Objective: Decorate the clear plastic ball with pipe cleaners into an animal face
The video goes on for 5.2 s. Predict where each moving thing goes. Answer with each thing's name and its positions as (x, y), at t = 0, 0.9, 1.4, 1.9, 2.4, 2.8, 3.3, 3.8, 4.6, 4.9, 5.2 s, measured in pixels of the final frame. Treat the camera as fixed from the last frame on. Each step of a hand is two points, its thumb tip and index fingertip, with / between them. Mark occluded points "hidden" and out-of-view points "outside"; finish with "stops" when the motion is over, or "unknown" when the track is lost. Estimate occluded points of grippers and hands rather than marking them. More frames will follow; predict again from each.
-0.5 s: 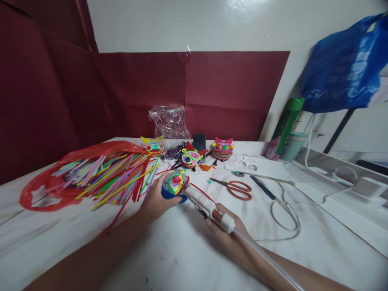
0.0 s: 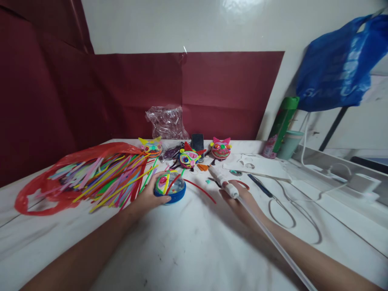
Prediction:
decorated clear plastic ball: (170, 187) (179, 197) (182, 199) (185, 197) (184, 197) (186, 199) (188, 200) (186, 202) (183, 203) stops
white hot glue gun: (223, 180) (215, 190) stops
red pipe cleaner: (195, 185) (205, 183) (204, 190) (205, 193) (206, 203) (204, 208) (204, 209) (200, 210) (194, 209) (193, 210) (196, 212)
left hand: (170, 197)/(165, 173) (177, 212)/(171, 181) (181, 210)/(174, 183) (184, 209)/(176, 182) (185, 210)/(176, 180) (188, 216)/(176, 180) (191, 216)/(178, 182) (189, 216)/(178, 179) (181, 217)/(178, 181) (178, 219)/(176, 182) (179, 225)/(179, 183)
right hand: (222, 193)/(223, 193) (217, 199)/(213, 192) (216, 209)/(204, 199) (212, 213)/(201, 201) (212, 213)/(201, 205) (209, 209)/(204, 207) (208, 210)/(206, 209) (204, 217)/(204, 214) (212, 215)/(199, 204) (212, 215)/(199, 202) (212, 210)/(200, 202)

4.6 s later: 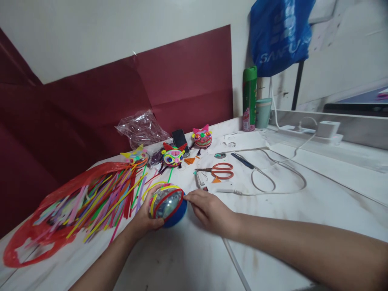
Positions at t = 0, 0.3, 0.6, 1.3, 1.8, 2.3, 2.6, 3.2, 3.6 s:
decorated clear plastic ball: (168, 205) (169, 206) (170, 207) (176, 208) (176, 205) (176, 204) (176, 205) (178, 204) (175, 204)
red pipe cleaner: (177, 208) (178, 209) (181, 209) (189, 210) (181, 217) (182, 212) (182, 213) (180, 212) (177, 214)
left hand: (165, 220)/(161, 185) (164, 222)/(160, 186) (167, 227)/(162, 187) (177, 219)/(168, 188) (176, 231)/(167, 187) (173, 212)/(168, 188) (174, 210)/(168, 188) (180, 216)/(168, 190) (179, 215)/(163, 189)
right hand: (194, 208)/(179, 202) (194, 207)/(179, 200) (195, 202)/(182, 199) (185, 217)/(180, 191) (187, 209)/(185, 188) (186, 210)/(184, 189) (185, 210)/(184, 189) (184, 210)/(186, 192) (181, 215)/(185, 193)

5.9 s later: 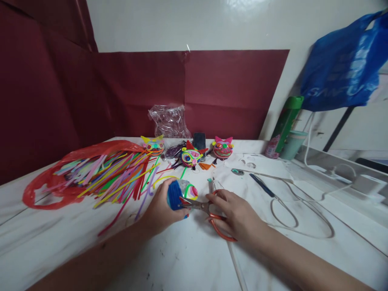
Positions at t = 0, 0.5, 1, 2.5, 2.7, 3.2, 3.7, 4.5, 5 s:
decorated clear plastic ball: (182, 195) (181, 193) (184, 196) (182, 192) (181, 190) (174, 188) (169, 185) (178, 190) (189, 196)
red pipe cleaner: (184, 201) (183, 204) (186, 204) (187, 205) (185, 202) (172, 197) (167, 192) (177, 195) (195, 205)
red-handled scissors: (210, 212) (208, 212) (207, 213) (245, 186) (246, 185) (246, 186) (247, 183) (255, 184) (255, 184)
left hand: (187, 209)/(178, 180) (186, 208)/(175, 177) (192, 210)/(181, 181) (183, 198)/(172, 174) (176, 192)/(172, 172) (156, 182)/(170, 174) (148, 178)/(164, 172) (160, 180)/(181, 180) (195, 207)/(181, 180)
right hand: (212, 215)/(206, 198) (213, 215)/(206, 199) (212, 216)/(205, 201) (242, 188)/(245, 188) (245, 188)/(247, 187) (246, 189)/(246, 185) (250, 180)/(247, 182) (213, 210)/(198, 194) (207, 213)/(205, 185)

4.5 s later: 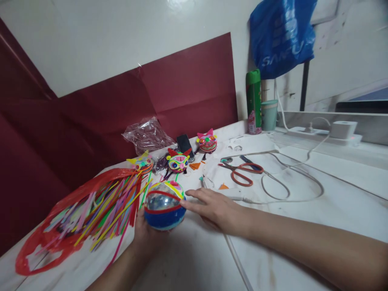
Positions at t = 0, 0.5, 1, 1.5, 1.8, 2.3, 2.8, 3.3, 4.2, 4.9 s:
decorated clear plastic ball: (165, 205) (176, 208) (183, 212) (183, 211) (185, 209) (174, 208) (161, 203) (162, 206) (161, 202) (162, 201)
white hot glue gun: (207, 184) (207, 184) (207, 184) (207, 184) (207, 184) (207, 184) (207, 184) (201, 186) (183, 222) (185, 227)
red pipe cleaner: (165, 211) (183, 215) (192, 218) (194, 216) (195, 212) (183, 215) (169, 207) (171, 211) (169, 207) (169, 207)
left hand: (144, 203)/(164, 195) (183, 217)/(166, 195) (189, 223)/(173, 196) (188, 225)/(173, 195) (191, 223)/(173, 192) (184, 215)/(166, 193) (167, 205)/(152, 190) (169, 211)/(156, 190) (169, 212)/(152, 189) (170, 211)/(152, 189)
right hand: (201, 214)/(180, 204) (194, 220)/(186, 192) (191, 222)/(187, 198) (191, 219)/(187, 197) (191, 215)/(188, 195) (213, 182)/(207, 181) (223, 182)/(215, 180) (216, 193)/(215, 194) (205, 226)/(199, 227) (203, 231)/(204, 231)

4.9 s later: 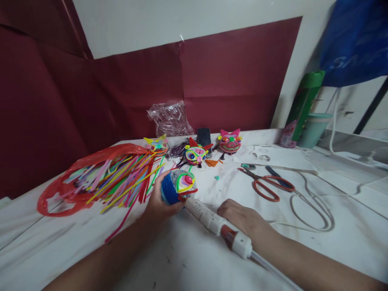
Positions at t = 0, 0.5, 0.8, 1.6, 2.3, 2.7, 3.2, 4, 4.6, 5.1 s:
decorated clear plastic ball: (178, 188) (179, 187) (177, 188) (180, 188) (180, 189) (179, 188) (179, 190) (179, 191) (183, 193) (184, 195)
white hot glue gun: (217, 226) (218, 225) (218, 225) (218, 225) (218, 224) (218, 224) (228, 203) (240, 181) stops
red pipe cleaner: (185, 196) (185, 195) (184, 194) (186, 195) (186, 196) (186, 195) (186, 201) (186, 203) (188, 204) (188, 205)

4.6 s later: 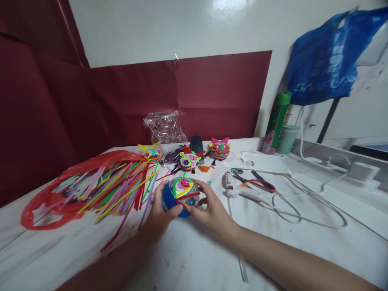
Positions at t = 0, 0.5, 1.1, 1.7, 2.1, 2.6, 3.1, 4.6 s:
decorated clear plastic ball: (181, 196) (181, 198) (184, 201) (186, 202) (182, 199) (171, 193) (173, 192) hidden
red pipe cleaner: (186, 206) (186, 208) (189, 209) (190, 209) (188, 207) (171, 200) (173, 198) hidden
left hand: (181, 203)/(168, 182) (180, 202)/(171, 184) (184, 204)/(174, 186) (178, 196)/(176, 187) (177, 194)/(172, 185) (155, 184)/(165, 177) (160, 184)/(168, 178) unknown
right hand: (186, 205)/(192, 181) (188, 207)/(192, 183) (190, 208)/(194, 183) (191, 209)/(194, 185) (193, 197)/(197, 179) (207, 193)/(202, 193) (202, 195)/(199, 195) (233, 165)/(234, 161)

